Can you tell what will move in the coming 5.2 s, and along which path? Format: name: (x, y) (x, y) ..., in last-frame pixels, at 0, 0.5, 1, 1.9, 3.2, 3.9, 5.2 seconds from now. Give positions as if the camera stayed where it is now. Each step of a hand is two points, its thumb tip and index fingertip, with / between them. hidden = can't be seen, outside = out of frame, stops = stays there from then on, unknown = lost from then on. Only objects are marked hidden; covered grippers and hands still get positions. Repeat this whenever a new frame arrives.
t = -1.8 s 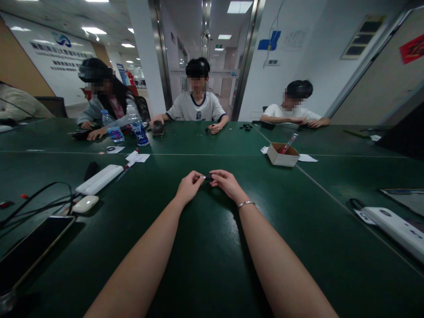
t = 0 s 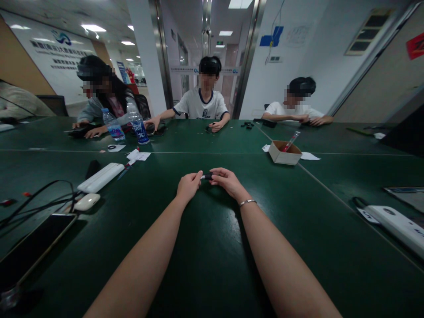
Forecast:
left hand: (202, 171)/(200, 185) (203, 174)/(201, 182) (203, 174)/(202, 181) (202, 172)/(202, 181) (202, 175)/(203, 178) (201, 173)/(203, 180) (204, 177)/(206, 172)

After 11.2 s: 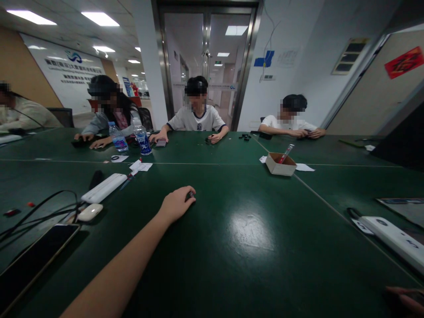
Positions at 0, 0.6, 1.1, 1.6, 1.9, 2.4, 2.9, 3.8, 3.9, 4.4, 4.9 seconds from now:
small black gadget with silver tip: (189, 196) (205, 188) (207, 188) (206, 182) stops
left hand: (195, 199)/(196, 195) (211, 191)/(212, 187) (210, 190)/(212, 184) (204, 181)/(204, 178) (201, 182)/(202, 178) (201, 180)/(201, 181) (201, 180)/(200, 183) (198, 178)/(198, 187) (198, 179)/(198, 187) (200, 181)/(200, 181) (198, 180)/(200, 180)

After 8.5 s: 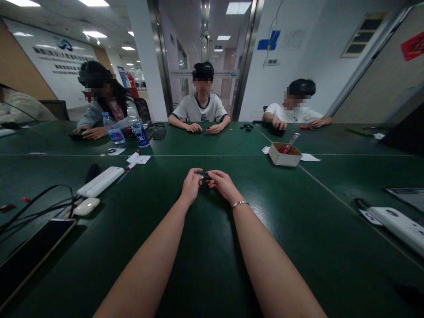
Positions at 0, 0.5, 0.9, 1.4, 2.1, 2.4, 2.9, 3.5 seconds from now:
right hand: (207, 173)/(207, 174) (207, 174)/(207, 173) (207, 174)/(207, 173) (207, 174)/(207, 173) (208, 174)/(208, 173) (207, 175)/(208, 173) (208, 175)/(209, 173) (203, 182)/(203, 178)

